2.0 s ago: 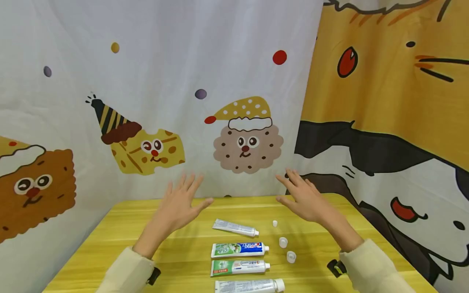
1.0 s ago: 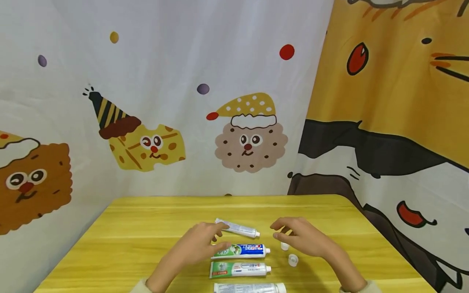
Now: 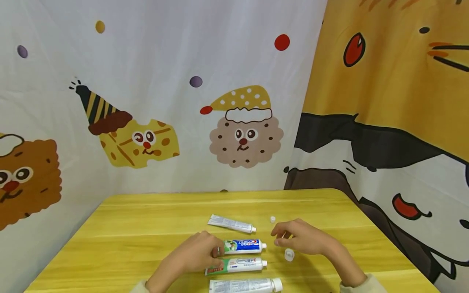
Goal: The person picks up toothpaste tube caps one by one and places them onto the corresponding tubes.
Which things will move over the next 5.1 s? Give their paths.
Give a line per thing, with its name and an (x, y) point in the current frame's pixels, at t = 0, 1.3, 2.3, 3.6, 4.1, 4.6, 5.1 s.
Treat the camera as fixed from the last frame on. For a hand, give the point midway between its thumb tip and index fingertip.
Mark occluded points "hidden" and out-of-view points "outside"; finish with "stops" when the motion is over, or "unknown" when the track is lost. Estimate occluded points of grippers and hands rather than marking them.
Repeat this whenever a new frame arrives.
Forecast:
green and white toothpaste tube: (236, 265) (237, 265) (246, 261) stops
white toothpaste cap: (289, 255) (289, 255) (290, 254) (280, 250) (278, 248) (275, 249) (274, 251)
left hand: (225, 267) (226, 272) (241, 290) (240, 292) stops
right hand: (273, 242) (272, 248) (288, 255) (281, 253) (278, 250) (273, 252) (271, 254)

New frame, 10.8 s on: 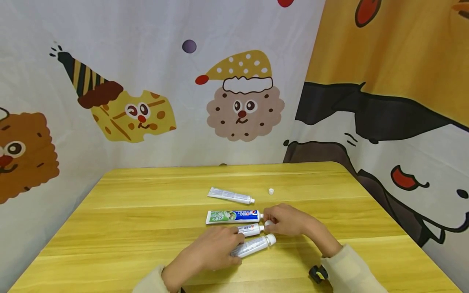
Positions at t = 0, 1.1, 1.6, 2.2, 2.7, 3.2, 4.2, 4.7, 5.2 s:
large silver toothpaste tube: (245, 251) (245, 250) (246, 250) (244, 251) (242, 231) (240, 229) stops
white toothpaste cap: (269, 224) (270, 223) (273, 222) (275, 209) (275, 210) (274, 211) (284, 222) stops
left hand: (241, 258) (242, 258) (241, 258) (236, 256) (236, 238) (235, 235) stops
right hand: (266, 228) (268, 228) (272, 225) (273, 213) (276, 212) (276, 213) (283, 223) (269, 215) (264, 221)

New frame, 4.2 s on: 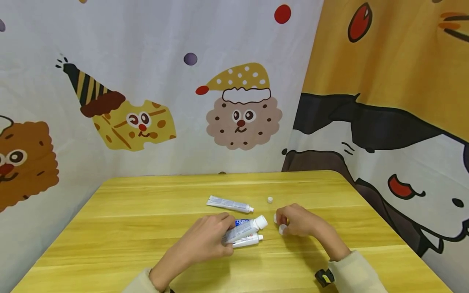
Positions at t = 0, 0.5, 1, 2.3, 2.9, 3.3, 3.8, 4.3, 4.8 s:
large silver toothpaste tube: (237, 234) (237, 234) (237, 235) (237, 233) (238, 232) (238, 230) (245, 254) (244, 264) (240, 265)
left hand: (232, 242) (233, 242) (233, 242) (233, 240) (235, 238) (237, 236) (240, 261) (239, 272) (244, 239)
right hand: (282, 231) (268, 223) (263, 229) (261, 225) (261, 225) (261, 220) (279, 218) (282, 226) (282, 231)

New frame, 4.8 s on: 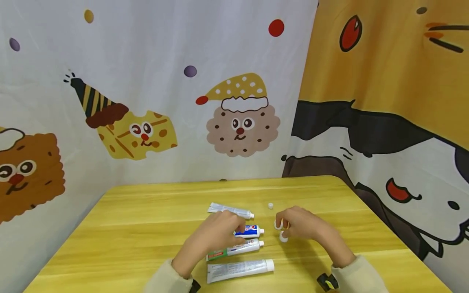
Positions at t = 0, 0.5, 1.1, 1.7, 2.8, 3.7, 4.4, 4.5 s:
green and white toothpaste tube: (236, 249) (239, 246) (239, 247) (242, 233) stops
white toothpaste cap: (284, 237) (282, 236) (279, 234) (272, 217) (261, 218) stops
left hand: (243, 244) (237, 253) (235, 254) (241, 240) (246, 239) stops
right hand: (281, 235) (282, 239) (280, 237) (271, 220) (262, 222) stops

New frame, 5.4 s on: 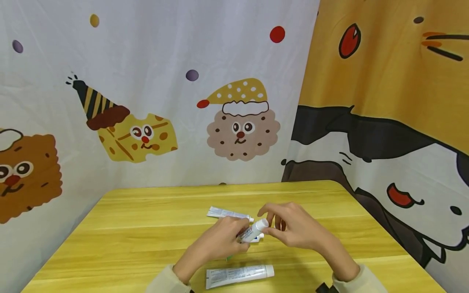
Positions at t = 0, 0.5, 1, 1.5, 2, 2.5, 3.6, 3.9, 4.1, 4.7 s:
white toothpaste cap: (262, 225) (262, 226) (265, 228) (264, 226) (263, 226) (263, 228) (264, 233) stops
left hand: (249, 242) (248, 243) (250, 244) (251, 245) (249, 246) (248, 247) (248, 250) stops
right hand: (262, 227) (266, 228) (264, 230) (264, 231) (263, 229) (263, 232) (264, 236) stops

